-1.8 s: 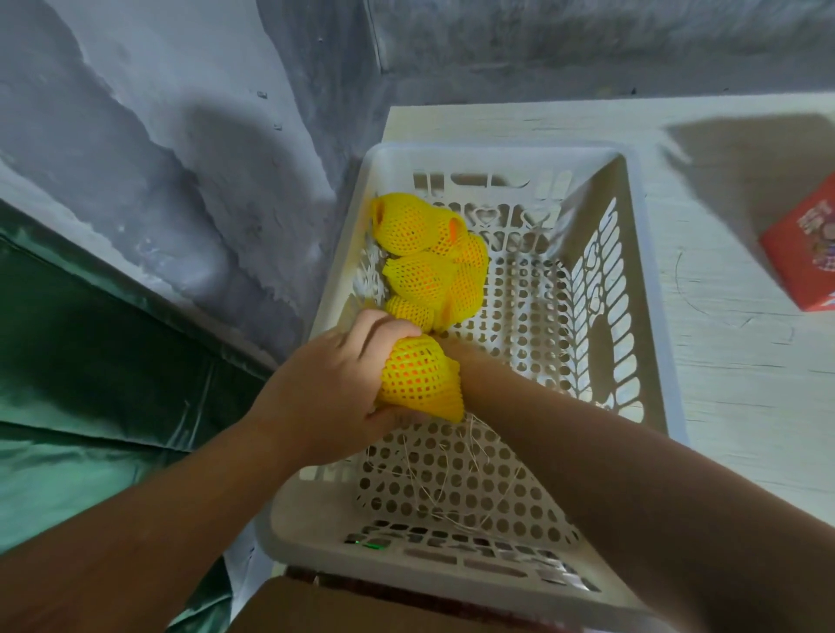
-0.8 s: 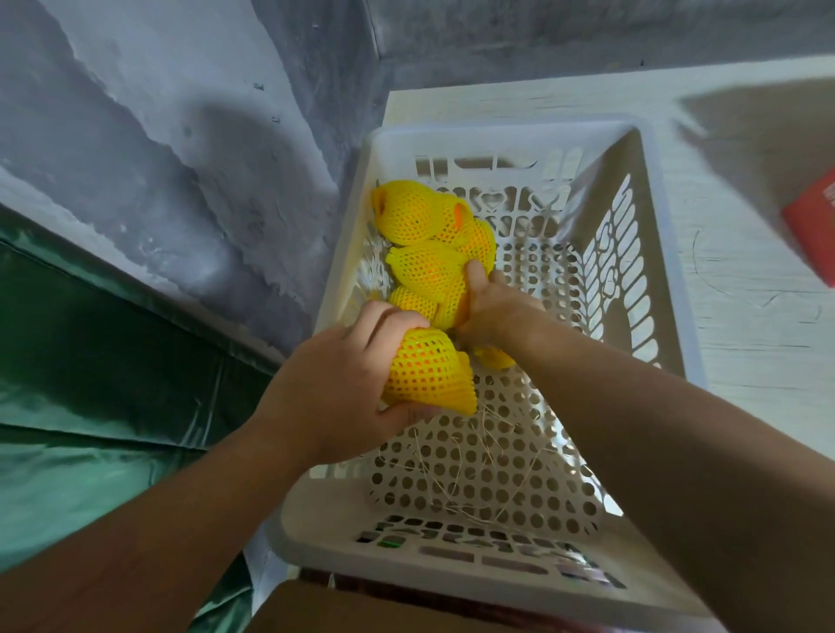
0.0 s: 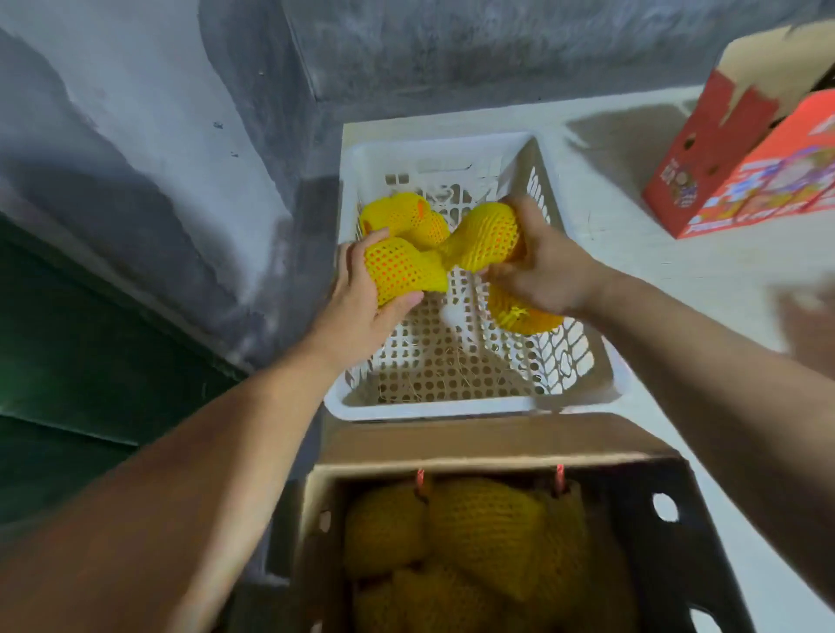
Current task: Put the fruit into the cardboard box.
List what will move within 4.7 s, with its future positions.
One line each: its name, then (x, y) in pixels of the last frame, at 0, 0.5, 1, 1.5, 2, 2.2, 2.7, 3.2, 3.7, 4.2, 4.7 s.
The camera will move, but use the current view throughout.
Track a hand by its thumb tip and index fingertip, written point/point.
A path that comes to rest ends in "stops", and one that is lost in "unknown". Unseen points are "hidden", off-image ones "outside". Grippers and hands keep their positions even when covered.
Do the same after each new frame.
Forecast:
fruit in yellow foam net: (402, 269) (373, 361) hidden hidden hidden hidden hidden hidden hidden (378, 598) (378, 598)
fruit in yellow foam net: (524, 308) (642, 439) outside outside outside outside outside (519, 620) (492, 624) stops
fruit in yellow foam net: (484, 236) (732, 464) outside outside outside outside outside (621, 616) (623, 568) stops
left hand: (421, 292)/(384, 232) (392, 481)/(306, 377) outside/(409, 555) unknown
right hand: (481, 267)/(495, 207) (657, 467)/(777, 295) outside outside outside outside unknown

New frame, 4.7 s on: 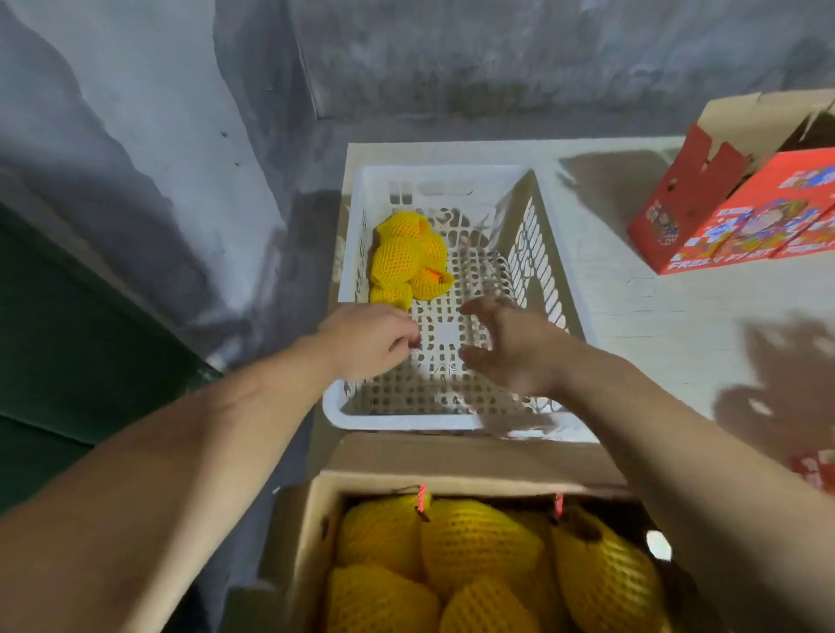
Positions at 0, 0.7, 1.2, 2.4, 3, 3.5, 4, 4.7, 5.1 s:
fruit in yellow foam net: (395, 261) (395, 261) (398, 267) (422, 301) (425, 309) (430, 322) (430, 316) (412, 330) (393, 602)
fruit in yellow foam net: hidden hidden (430, 313) (439, 252) (450, 271) (443, 383) (452, 368) hidden hidden
fruit in yellow foam net: hidden hidden hidden hidden hidden (394, 301) (425, 307) (533, 327) outside
left hand: (402, 334)/(404, 352) (404, 299)/(408, 305) (404, 300)/(409, 307) (433, 329)/(410, 276) (440, 331)/(415, 278) (442, 332)/(414, 300) (440, 322)/(419, 289) (438, 383)/(400, 296) outside/(348, 539)
right hand: (461, 349)/(464, 304) (377, 285)/(396, 246) (381, 279)/(419, 263) (452, 233)/(392, 266) (431, 273)/(432, 268) (406, 320)/(408, 286) (408, 323)/(401, 295) (509, 384)/(546, 283) outside/(684, 565)

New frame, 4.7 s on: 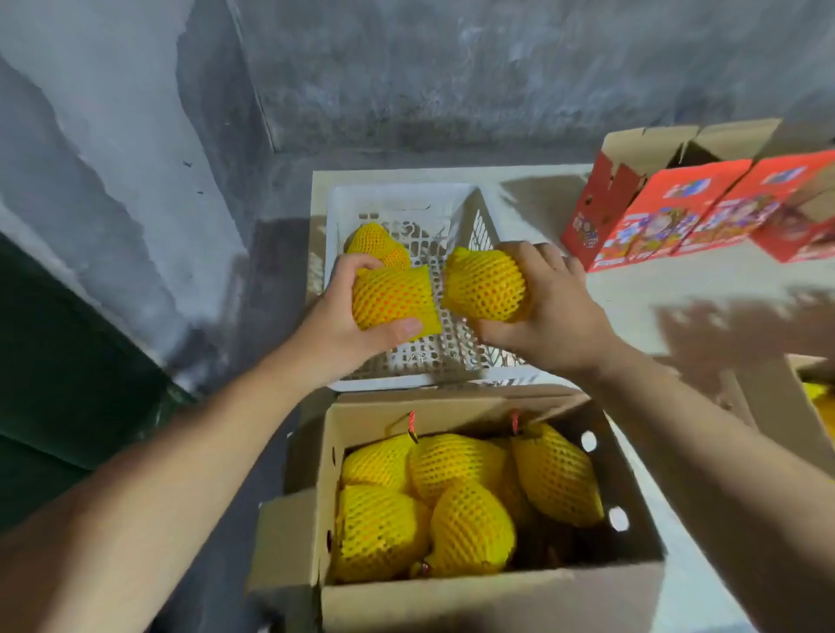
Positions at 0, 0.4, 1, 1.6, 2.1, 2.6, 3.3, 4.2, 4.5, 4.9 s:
fruit in yellow foam net: (394, 300) (387, 480) stops
fruit in yellow foam net: hidden hidden outside outside outside outside outside outside outside (464, 493)
fruit in yellow foam net: (485, 285) (565, 392) outside outside outside outside (508, 469) stops
left hand: (420, 326)/(385, 271) (448, 524)/(367, 422) outside outside outside outside outside outside outside outside
right hand: (472, 326)/(492, 256) (521, 458)/(577, 379) outside outside outside outside outside outside outside outside/(556, 496)

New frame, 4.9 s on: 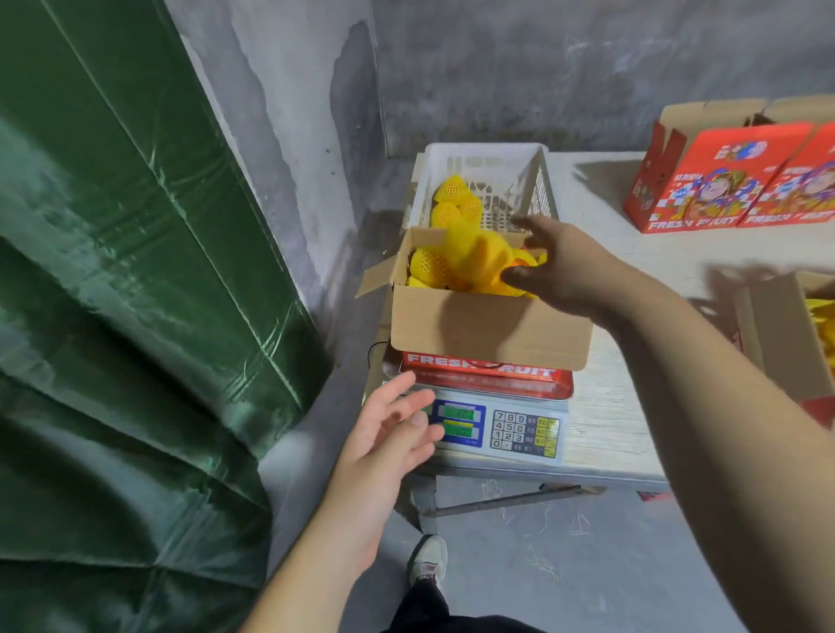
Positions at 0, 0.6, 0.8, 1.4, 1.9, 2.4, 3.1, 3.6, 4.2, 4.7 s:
fruit in yellow foam net: (478, 256) (454, 274) (454, 274) (454, 274) (454, 274) (454, 274) (454, 274) (454, 274) hidden hidden
open cardboard fruit box: (493, 303) (493, 303) (493, 303) (493, 303) (480, 302) (484, 307) (514, 293) (729, 281) (756, 310) (738, 307)
left hand: (432, 414)/(416, 377) (360, 424)/(357, 396) (352, 430)/(351, 403) (375, 336)/(375, 318) (417, 256)/(409, 231) (408, 280)/(407, 239) (434, 254)/(461, 243) (668, 191)/(691, 200) (698, 345)/(684, 310) (683, 341)/(673, 331)
right hand: (501, 272)/(516, 217) (498, 363)/(490, 327) (503, 346)/(494, 322) (522, 311)/(518, 294) (561, 305)/(588, 277) (585, 302)/(576, 307) (638, 304)/(627, 306) (817, 359)/(811, 348) (806, 344)/(798, 340) (732, 348)/(761, 320)

